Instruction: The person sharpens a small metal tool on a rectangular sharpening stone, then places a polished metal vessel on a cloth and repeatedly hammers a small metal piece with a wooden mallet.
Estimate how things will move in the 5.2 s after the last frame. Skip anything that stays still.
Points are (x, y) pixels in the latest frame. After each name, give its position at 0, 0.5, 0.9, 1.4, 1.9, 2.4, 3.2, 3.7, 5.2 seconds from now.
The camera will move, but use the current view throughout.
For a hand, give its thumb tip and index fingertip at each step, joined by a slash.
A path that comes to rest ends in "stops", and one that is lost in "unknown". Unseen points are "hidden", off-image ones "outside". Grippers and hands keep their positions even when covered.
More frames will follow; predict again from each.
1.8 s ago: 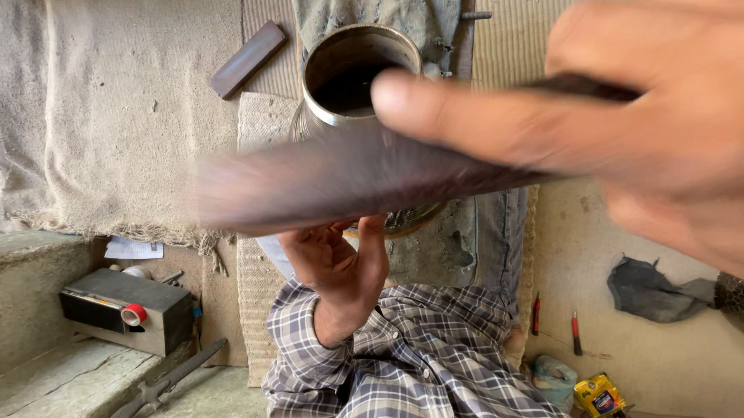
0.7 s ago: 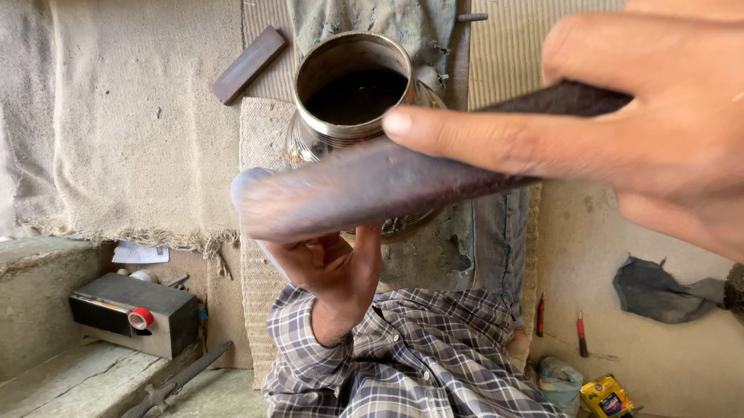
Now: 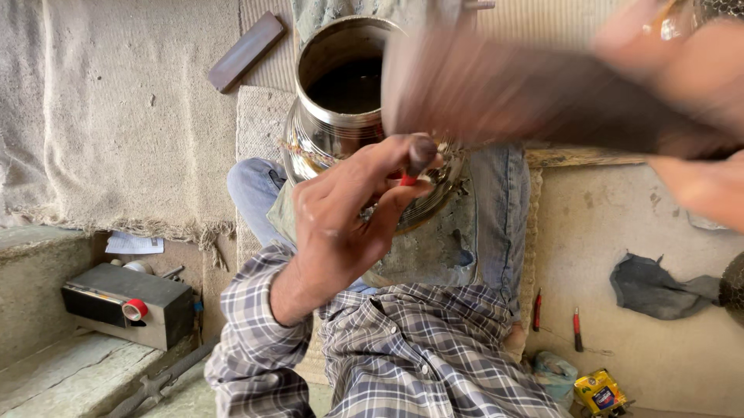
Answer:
dark wooden mallet: (558, 99) (682, 151) (585, 205) (616, 231) (605, 149) (565, 153) (579, 92) (417, 177) (520, 143)
small metal chisel with red grip: (413, 168) (475, 188) (481, 203) (476, 195) (438, 173) (442, 179) (363, 168) hidden (413, 199)
left hand: (420, 184)/(419, 140) (446, 208)/(487, 158) (452, 204)/(513, 179) (451, 200)/(495, 174) (422, 201)/(450, 142) (422, 203)/(462, 144) (379, 184)/(361, 150) (362, 202)/(303, 194) (413, 198)/(425, 180)
right hand: (624, 134)/(624, 70) (596, 209)/(621, 189) (586, 223)/(595, 214) (539, 244)/(578, 210) (545, 222)/(591, 183) (592, 213)/(630, 176) (588, 159)/(572, 139) (515, 136)/(439, 122) (616, 170)/(600, 138)

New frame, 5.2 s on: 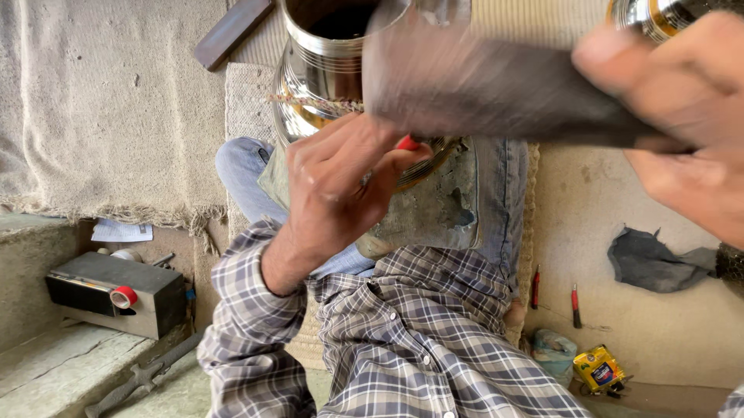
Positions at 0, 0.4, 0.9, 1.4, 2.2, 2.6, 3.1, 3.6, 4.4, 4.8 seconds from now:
dark wooden mallet: (523, 93) (575, 130) (663, 176) (611, 132) (499, 97) (423, 164) (488, 108) (508, 157) (562, 45) (531, 26)
small metal chisel with red grip: (407, 143) (468, 152) (482, 168) (405, 104) hidden hidden (181, 138) (246, 106) (327, 128) (343, 169)
polished open-mouthed metal vessel: (349, 81) (349, 81) (349, 81) (349, 81) (349, 81) (349, 81) (349, 81) (368, 84) (341, 71) (341, 71)
left hand: (407, 146)/(420, 114) (438, 167)/(488, 123) (440, 159)/(517, 144) (415, 131)/(416, 82) (371, 152)/(349, 124) (371, 173)/(322, 158) (235, 122)/(157, 107) (258, 128)/(239, 90) (287, 133)/(296, 117) (316, 152)/(314, 143)
right hand: (629, 119)/(614, 76) (611, 171)/(674, 111) (578, 193)/(666, 152) (586, 171)/(652, 121) (668, 127)/(593, 89) (590, 153)/(463, 123) (536, 172)/(509, 64) (480, 238)/(491, 184) (478, 145)/(529, 80) (465, 110)/(513, 75)

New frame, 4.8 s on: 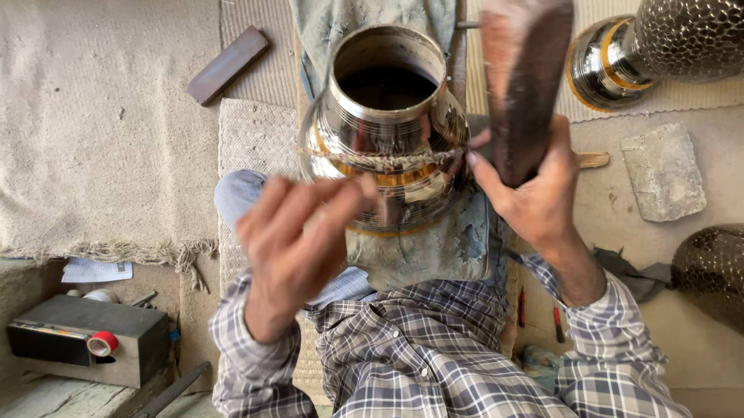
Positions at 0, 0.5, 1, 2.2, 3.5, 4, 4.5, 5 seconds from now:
dark wooden mallet: (525, 93) (599, 174) (599, 196) (673, 162) (715, 169) (659, 88) (689, 78) (620, 99)
small metal chisel with red grip: (384, 209) (396, 300) outside (388, 156) (409, 158) (412, 158) (399, 154) (425, 164)
left hand: (357, 194)/(362, 188) (435, 417)/outside (419, 405)/(399, 408) (397, 188)/(382, 137) (412, 185)/(410, 132) (411, 188)/(412, 130) (406, 182)/(392, 131) (419, 194)/(424, 135)
right hand: (472, 154)/(513, 129) (536, 187)/(587, 161) (518, 195)/(570, 186) (591, 187)/(613, 205) (640, 167)/(672, 157) (632, 171)/(649, 164) (645, 160)/(662, 141) (628, 177)/(656, 124)

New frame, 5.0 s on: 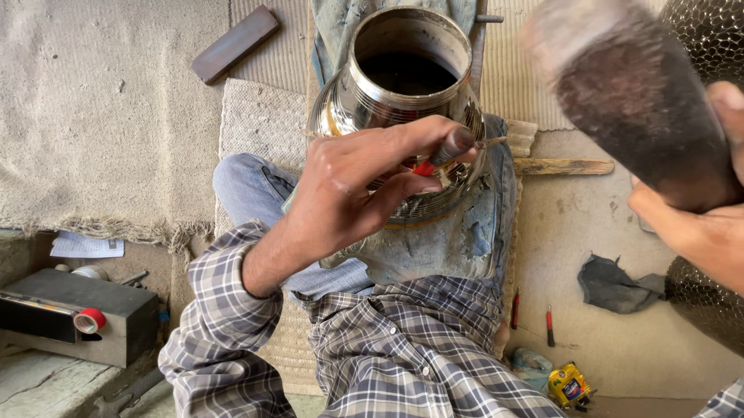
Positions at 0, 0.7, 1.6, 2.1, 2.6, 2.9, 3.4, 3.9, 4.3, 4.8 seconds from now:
dark wooden mallet: (639, 104) (599, 113) (567, 98) (581, 93) (685, 89) (604, 109) (577, 153) (665, 203) (597, 166) (691, 115)
small metal chisel with red grip: (442, 156) (417, 143) (429, 142) (402, 141) (428, 149) (445, 153) (459, 171) (474, 202) (445, 169) (393, 144)
left hand: (432, 187)/(445, 125) (417, 172)/(419, 113) (432, 178)/(431, 116) (414, 172)/(404, 123) (428, 178)/(430, 122) (436, 190)/(455, 131) (447, 198)/(487, 137) (448, 209)/(500, 177) (444, 178)/(473, 140) (408, 167)/(385, 116)
right hand: (640, 185)/(675, 132) (635, 181)/(658, 125) (633, 144)/(638, 68) (631, 150)/(642, 75) (640, 137)/(641, 119) (637, 176)/(643, 175) (617, 202)/(647, 171) (594, 215)/(613, 210) (584, 219)/(637, 175) (619, 141)/(646, 69)

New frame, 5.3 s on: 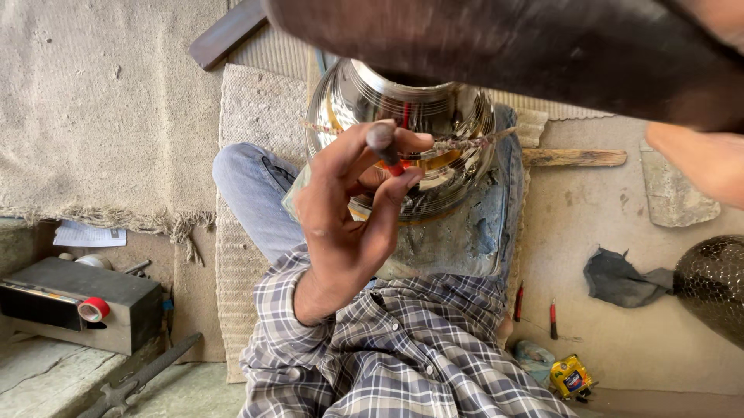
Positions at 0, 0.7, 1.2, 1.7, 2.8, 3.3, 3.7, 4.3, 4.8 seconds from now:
dark wooden mallet: (535, 46) (471, 152) (412, 75) (544, 97) (678, 208) (690, 209) (696, 144) (553, 69) (449, 133)
small metal chisel with red grip: (388, 154) (375, 165) (366, 173) (415, 157) (503, 208) (476, 175) (475, 173) (367, 157) (374, 184)
left hand: (407, 169)/(379, 124) (392, 197)/(335, 170) (403, 179)/(344, 158) (425, 179)/(412, 135) (463, 211)/(542, 187) (439, 193)/(498, 147) (437, 191)/(485, 146) (390, 174)/(360, 131) (380, 195)/(295, 170)
right hand: (578, 122)/(577, 46) (554, 141)/(546, 91) (561, 132)/(563, 91) (606, 126)/(618, 96) (584, 228)/(624, 205) (615, 214)/(696, 183) (633, 204)/(651, 209) (603, 128)/(561, 91) (591, 136)/(460, 80)

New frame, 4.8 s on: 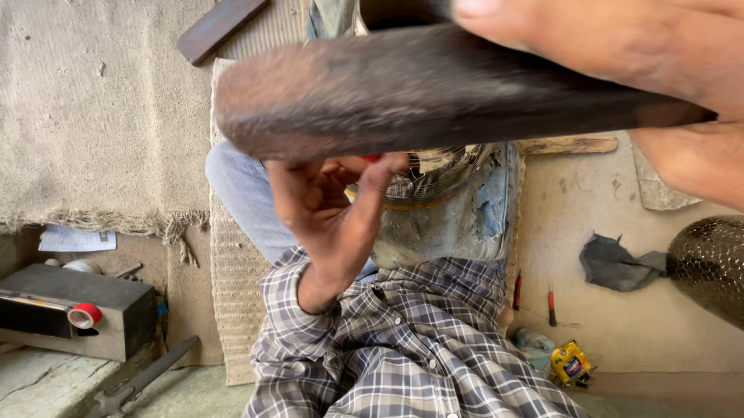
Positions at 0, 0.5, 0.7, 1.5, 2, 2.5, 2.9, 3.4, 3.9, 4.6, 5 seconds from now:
dark wooden mallet: (453, 93) (527, 68) (566, 125) (604, 226) (606, 177) (693, 106) (505, 101) (468, 163) (644, 111) (581, 127) (537, 138)
small metal chisel with red grip: (371, 158) (413, 159) (433, 168) (500, 210) (450, 123) (448, 157) (371, 182) (420, 276) (472, 375) (278, 129) (290, 103)
polished open-mouthed metal vessel: (424, 163) (424, 163) (424, 163) (424, 163) (424, 163) (424, 163) (424, 163) (424, 163) (424, 163) (424, 163) (409, 96)
left hand: (377, 172)/(281, 142) (419, 171)/(414, 143) (422, 169)/(447, 153) (458, 201)/(528, 190) (440, 163)/(454, 92) (432, 173)/(454, 129) (395, 183)/(374, 165) (374, 179)/(372, 177) (419, 337)/(449, 339) (281, 143)/(263, 112) (299, 114)/(291, 84)
right hand: (613, 90)/(467, 24) (643, 122)/(629, 90) (651, 150)/(658, 136) (596, 206)/(637, 198) (600, 196)/(667, 178) (645, 155)/(659, 146) (619, 118)/(637, 100) (594, 143)/(563, 114) (553, 151)/(583, 137) (520, 212)/(530, 162) (500, 228)/(507, 172)

